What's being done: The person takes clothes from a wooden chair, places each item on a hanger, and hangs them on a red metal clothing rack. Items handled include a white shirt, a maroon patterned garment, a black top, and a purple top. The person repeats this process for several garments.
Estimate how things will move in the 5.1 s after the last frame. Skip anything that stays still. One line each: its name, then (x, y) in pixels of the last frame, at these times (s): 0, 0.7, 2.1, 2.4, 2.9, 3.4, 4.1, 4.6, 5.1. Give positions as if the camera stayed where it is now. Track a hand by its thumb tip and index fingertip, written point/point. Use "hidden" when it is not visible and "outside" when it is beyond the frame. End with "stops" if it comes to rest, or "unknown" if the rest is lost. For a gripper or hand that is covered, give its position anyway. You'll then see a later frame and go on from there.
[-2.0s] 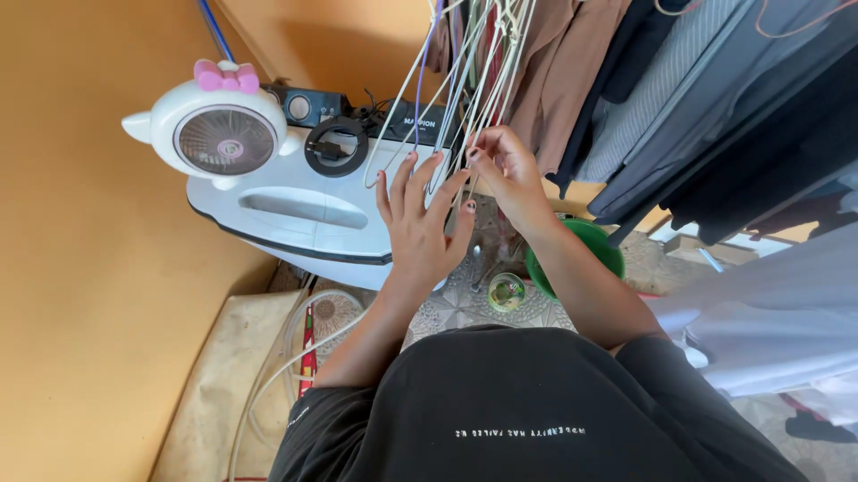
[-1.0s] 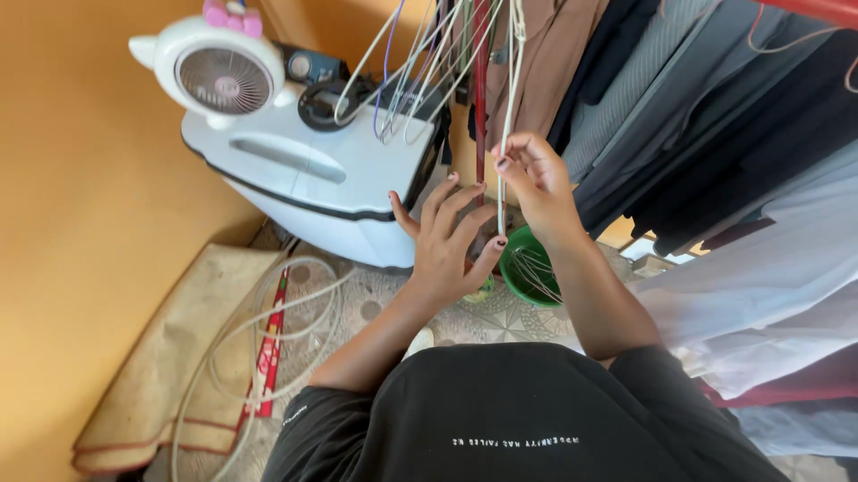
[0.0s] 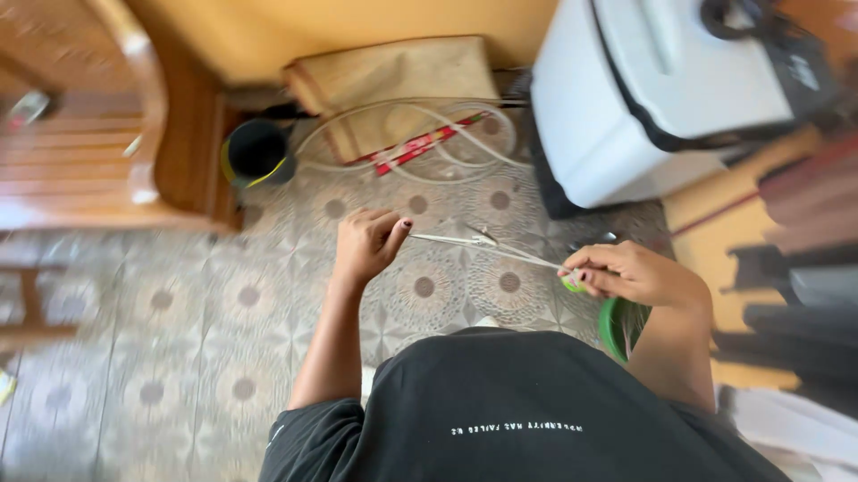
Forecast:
white wire hanger: (483, 245) outside outside outside outside outside outside outside outside
left hand: (413, 222)/(390, 244) outside outside outside outside outside outside outside outside
right hand: (582, 277)/(567, 283) (134, 415)/(139, 412) outside outside outside outside outside outside outside

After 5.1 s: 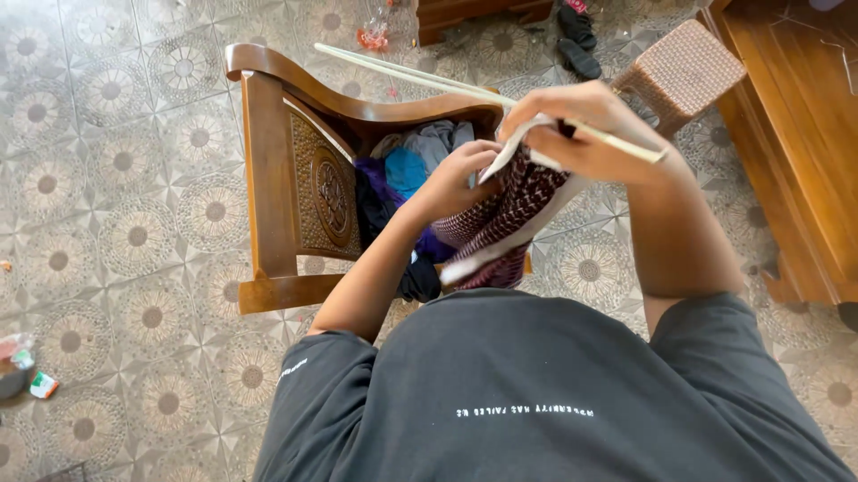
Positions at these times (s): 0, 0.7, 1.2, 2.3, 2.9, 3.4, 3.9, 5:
white wire hanger: (483, 99) (547, 74) (646, 121) (678, 105) (598, 140) (532, 137) (569, 144) (574, 135)
maroon patterned garment with white trim: (507, 208) (527, 173) (483, 189) (544, 179) (517, 175) (494, 190) (480, 182) (471, 190)
left hand: (500, 185)/(503, 170) (526, 144)/(537, 117) (525, 117)/(533, 129) (435, 159)/(443, 151) (406, 87)/(420, 76) (476, 103)/(503, 81) (466, 123)/(441, 123) (384, 71)/(384, 72)
right hand: (523, 133)/(502, 137) (565, 108)/(544, 111) (732, 102)/(728, 33) (796, 116)/(754, 113) (629, 140)/(619, 146) (511, 138)/(516, 152) (544, 130)/(535, 143) (602, 127)/(589, 145)

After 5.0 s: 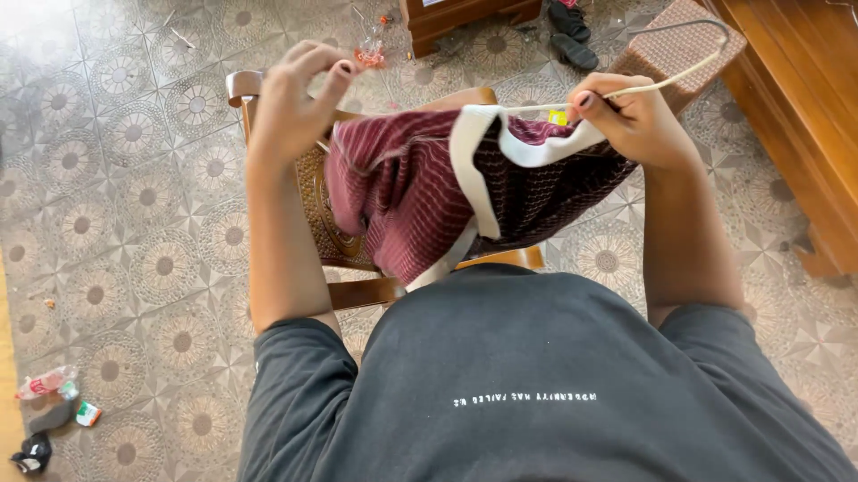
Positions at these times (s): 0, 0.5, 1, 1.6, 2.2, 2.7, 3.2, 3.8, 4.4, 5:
white wire hanger: (550, 110) (505, 96) (496, 128) (480, 80) (487, 73) (469, 81) (461, 88) (471, 98) (542, 94) (501, 120)
maroon patterned garment with white trim: (463, 181) (497, 157) (481, 165) (472, 135) (521, 139) (491, 105) (456, 135) (473, 169) (477, 143) (482, 173)
left hand: (355, 67)/(358, 70) (392, 86)/(392, 84) (395, 119)/(373, 113) (379, 105)/(368, 93) (396, 93)/(405, 68) (397, 72)/(400, 87) (375, 106)/(370, 95) (440, 76)/(444, 58) (334, 105)/(340, 105) (322, 107)/(323, 136)
right hand: (575, 98)/(567, 119) (580, 103)/(549, 45) (652, 2)/(639, 28) (635, 38)/(627, 37) (453, 188)/(487, 109) (456, 157)/(463, 131) (571, 73)/(573, 87) (543, 99)/(543, 110) (624, 70)/(636, 108) (591, 92)/(618, 131)

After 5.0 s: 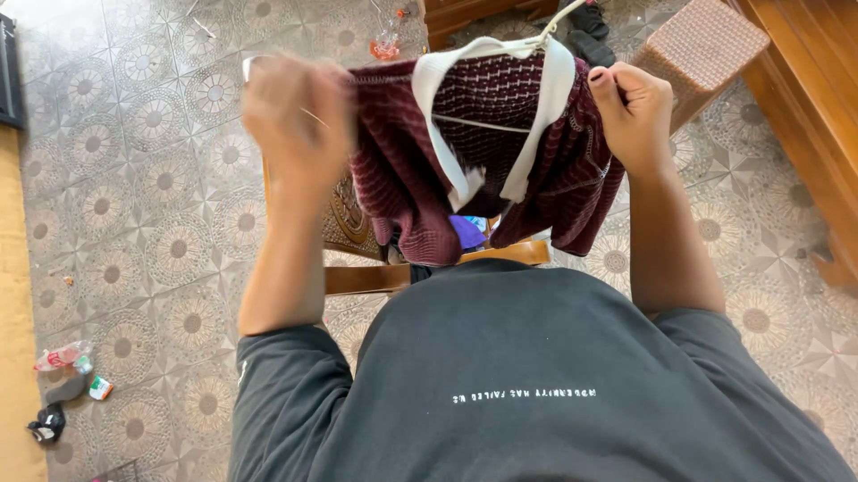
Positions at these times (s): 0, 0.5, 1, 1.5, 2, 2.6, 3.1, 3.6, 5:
white wire hanger: (503, 94) (499, 80) (528, 74) (503, 43) (496, 53) (487, 48) hidden hidden (516, 73)
maroon patterned garment with white trim: (483, 147) (493, 133) (484, 145) (481, 124) (470, 99) (461, 111) (473, 103) (469, 124) (514, 130)
left hand: (326, 70)/(327, 101) (420, 60)/(412, 82) (457, 99)/(435, 68) (389, 60)/(380, 87) (361, 45)/(349, 94) (338, 41)/(338, 88) (401, 79)/(391, 94) (442, 131)/(430, 139) (438, 150)/(422, 162)
right hand: (595, 70)/(622, 112) (582, 77)/(601, 117) (587, 77)/(613, 118) (496, 133)/(519, 147) (514, 102)/(525, 97) (531, 129)/(519, 129) (476, 133)/(488, 137) (467, 157)/(456, 110) (453, 162)/(516, 84)

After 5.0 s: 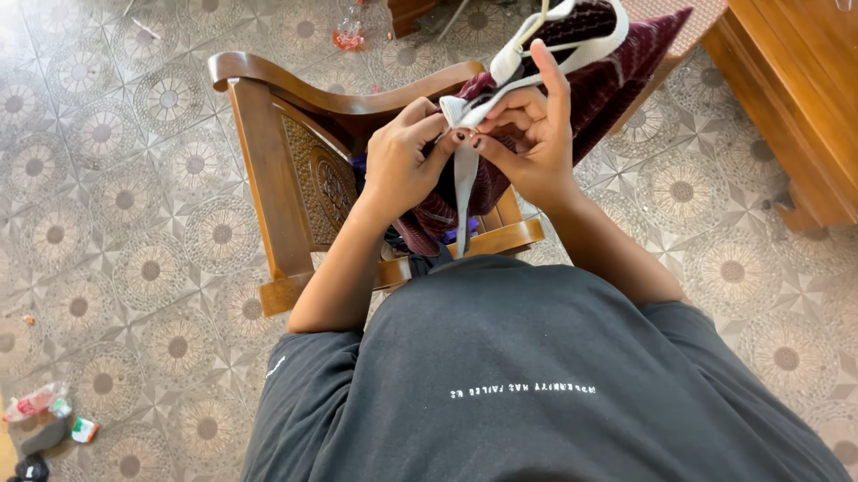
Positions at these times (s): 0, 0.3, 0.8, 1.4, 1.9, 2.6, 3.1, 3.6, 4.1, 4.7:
white wire hanger: (536, 40) (575, 70) (590, 126) (720, 252) outside outside outside outside outside outside
maroon patterned garment with white trim: (536, 100) (576, 107) (576, 157) (680, 287) outside outside outside outside outside outside
left hand: (456, 129)/(438, 144) (474, 141)/(453, 145) (501, 112)/(517, 99) (660, 220)/(662, 216) outside outside outside outside outside outside
right hand: (473, 140)/(539, 51) (499, 158)/(567, 82) (697, 169)/(693, 154) (760, 289)/(751, 291) outside outside outside outside outside outside

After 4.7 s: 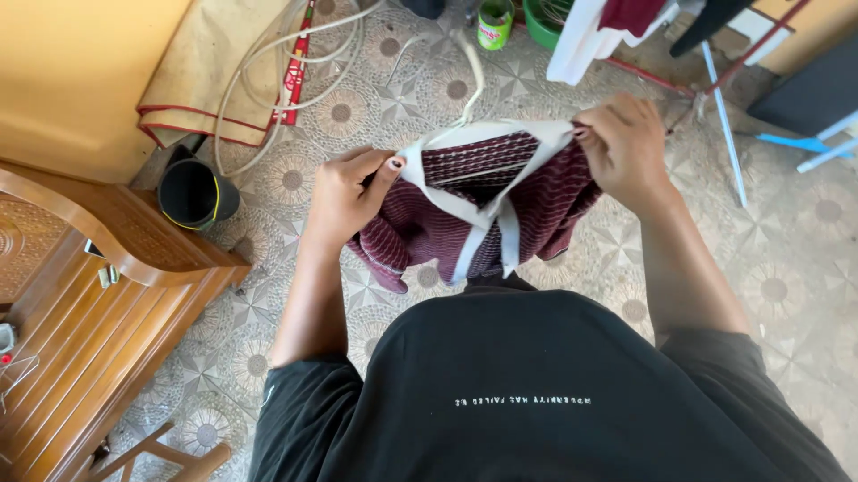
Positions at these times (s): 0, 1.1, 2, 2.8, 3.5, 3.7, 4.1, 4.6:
white wire hanger: (469, 145) outside outside outside outside outside outside outside
maroon patterned garment with white trim: (476, 201) outside outside outside outside outside outside outside
left hand: (396, 161)/(398, 163) outside outside outside outside outside outside outside
right hand: (592, 118)/(579, 128) outside outside outside outside outside outside outside

